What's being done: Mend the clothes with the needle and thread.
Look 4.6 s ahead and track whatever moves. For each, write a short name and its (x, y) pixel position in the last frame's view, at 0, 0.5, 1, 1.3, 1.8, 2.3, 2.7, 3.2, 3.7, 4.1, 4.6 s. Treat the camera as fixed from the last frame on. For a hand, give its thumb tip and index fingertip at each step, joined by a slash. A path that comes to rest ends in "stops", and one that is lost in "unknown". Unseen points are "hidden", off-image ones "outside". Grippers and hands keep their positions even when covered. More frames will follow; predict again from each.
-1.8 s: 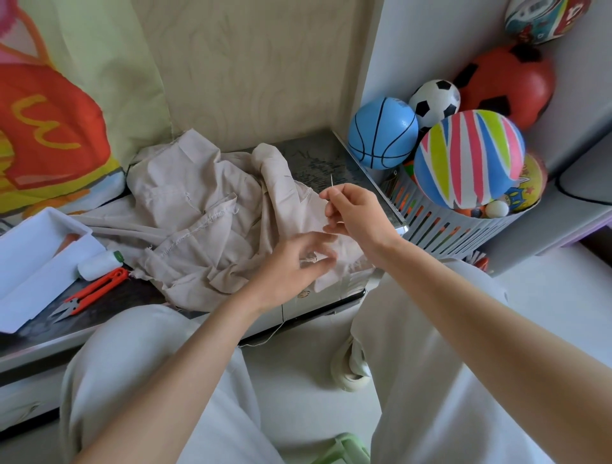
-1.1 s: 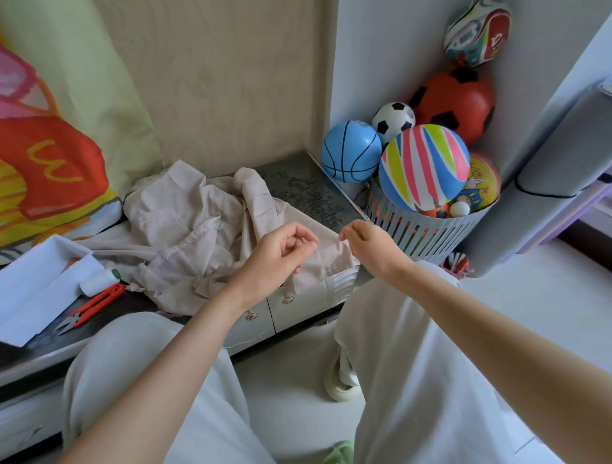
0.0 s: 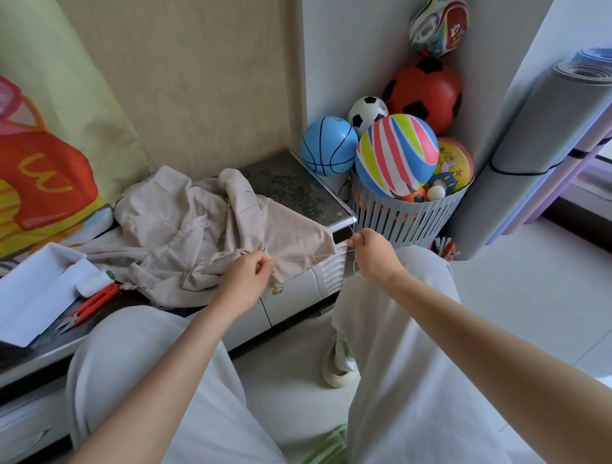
sewing needle with white thread: (350, 239) (323, 242) (361, 246) (333, 240) (342, 235) (349, 217) (321, 229) (291, 250) (296, 252) (298, 259) (298, 246)
left hand: (271, 261)/(270, 275) (319, 251)/(317, 268) (273, 259)/(270, 273) (327, 264)/(326, 275) (278, 276)/(271, 264) (266, 255)/(267, 260) (274, 237)/(268, 245) (266, 247)/(259, 251) (277, 256)/(276, 255) (273, 262)/(276, 257) (271, 268)/(269, 265)
right hand: (361, 242)/(349, 244) (325, 242)/(316, 255) (371, 244)/(358, 251) (336, 237)/(328, 250) (348, 231)/(336, 244) (358, 213)/(346, 222) (329, 235)/(318, 237) (278, 247)/(287, 252) (289, 250)/(292, 254) (291, 259)/(294, 261) (305, 251)/(291, 245)

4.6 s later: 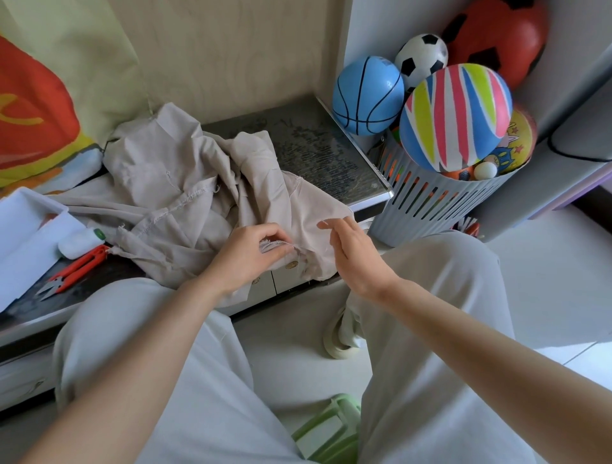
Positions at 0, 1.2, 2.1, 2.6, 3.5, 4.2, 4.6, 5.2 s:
sewing needle with white thread: (327, 224) (304, 252) (301, 240) (300, 230) (287, 232) (323, 194) (328, 231) (278, 236)
left hand: (294, 248)/(294, 246) (290, 251)/(292, 252) (292, 250)/(292, 251) (291, 247)/(291, 247) (285, 234)/(285, 235) (273, 225)/(273, 227) (271, 225)/(271, 227) (269, 230)/(268, 231)
right hand: (337, 232)/(318, 222) (311, 248)/(302, 254) (306, 237)/(302, 229) (299, 231)/(305, 222) (281, 243)/(283, 230) (306, 203)/(292, 217) (329, 247)/(313, 258) (278, 240)/(279, 250)

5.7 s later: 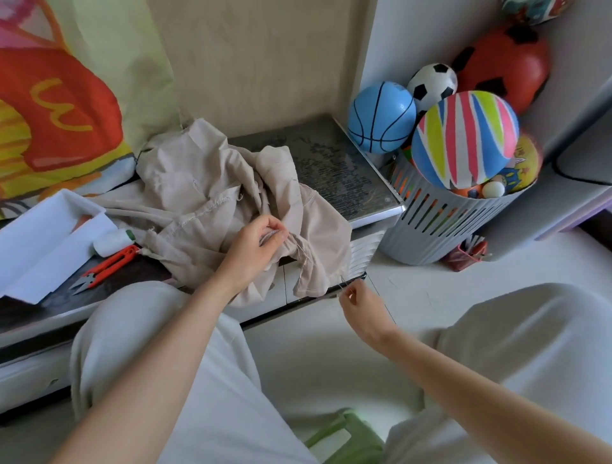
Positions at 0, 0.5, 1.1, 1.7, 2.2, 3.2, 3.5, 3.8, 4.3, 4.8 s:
sewing needle with white thread: (343, 284) (320, 236) (335, 279) (327, 246) (318, 252) (315, 248) (311, 277) (314, 275) (306, 275) (319, 252)
left hand: (286, 231)/(286, 232) (299, 238)/(298, 243) (290, 234)/(290, 236) (293, 243)/(293, 245) (295, 241)/(295, 242) (292, 241)/(292, 245) (289, 233)/(288, 240) (291, 236)/(289, 242) (292, 239)/(290, 245) (298, 247)/(301, 246)
right hand: (345, 294)/(347, 298) (305, 247)/(311, 249) (333, 286)/(337, 296) (333, 253)/(329, 259) (309, 259)/(308, 267) (301, 255)/(304, 262) (305, 283)/(307, 292) (311, 282)/(316, 285) (297, 283)/(301, 298) (307, 256)/(308, 261)

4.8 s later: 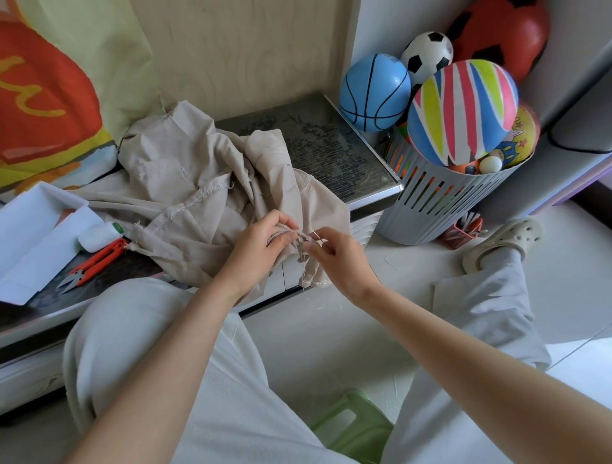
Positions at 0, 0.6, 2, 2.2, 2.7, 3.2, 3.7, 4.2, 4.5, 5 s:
sewing needle with white thread: (317, 236) (346, 229) (346, 229) (354, 227) (356, 232) (357, 232) (353, 232) (351, 231) (347, 236) (338, 252)
left hand: (295, 232)/(298, 231) (272, 248)/(288, 245) (307, 230)/(306, 220) (310, 234)/(302, 229) (309, 227)/(311, 229) (327, 227)/(322, 230) (333, 236)/(321, 223) (320, 234)/(316, 239) (316, 231)/(315, 239) (314, 231)/(314, 235)
right hand: (305, 241)/(305, 246) (337, 229)/(341, 248) (337, 226)/(341, 242) (342, 226)/(348, 242) (349, 227)/(351, 244) (348, 230)/(348, 242) (344, 232)/(347, 245) (342, 230)/(339, 238) (339, 232)/(335, 241) (349, 248)/(337, 244)

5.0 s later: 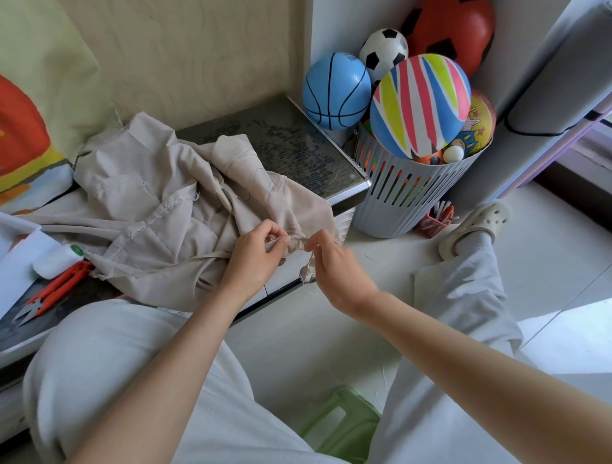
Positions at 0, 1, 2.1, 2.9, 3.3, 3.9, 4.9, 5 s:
sewing needle with white thread: (310, 254) (296, 249) (301, 225) (305, 222) (322, 243) (349, 238) (305, 250) (305, 250)
left hand: (284, 235)/(284, 239) (285, 240)/(284, 244) (297, 238)/(302, 237) (301, 252)/(302, 255) (297, 251)/(295, 255) (305, 262)/(304, 263) stops
right hand: (320, 249)/(308, 246) (306, 250)/(297, 253) (302, 244)/(297, 256) (307, 219)/(300, 228) (331, 240)/(318, 253) (345, 243)/(343, 256) (300, 253)/(305, 265) (295, 258)/(303, 266)

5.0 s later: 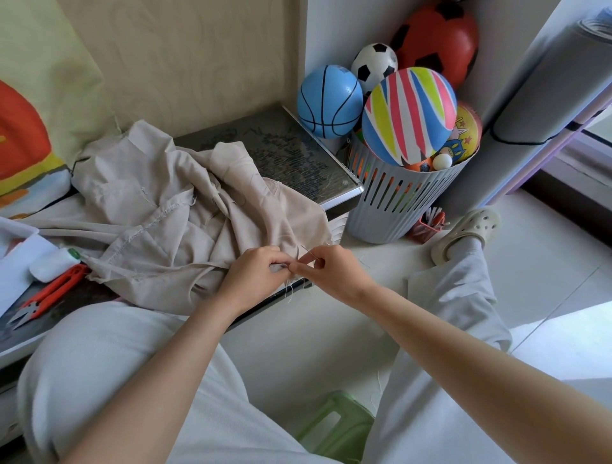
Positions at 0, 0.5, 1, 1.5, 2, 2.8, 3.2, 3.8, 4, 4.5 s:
sewing needle with white thread: (299, 253) (331, 247) (313, 251) (350, 249) (321, 244) (312, 253) (337, 237) (356, 248) (320, 248) (318, 241)
left hand: (298, 267)/(301, 267) (299, 265)/(299, 268) (301, 266)/(302, 269) (298, 269)/(297, 272) (298, 262)/(296, 264) (298, 268)/(300, 267) (294, 259)/(293, 255) (278, 265)/(279, 268) stops
right hand: (290, 261)/(298, 269) (323, 254)/(337, 265) (299, 262)/(308, 277) (341, 260)/(349, 270) (308, 256)/(307, 267) (298, 270)/(295, 272) (321, 243)/(324, 255) (352, 251)/(352, 258) (310, 264)/(307, 252) (308, 255)/(309, 262)

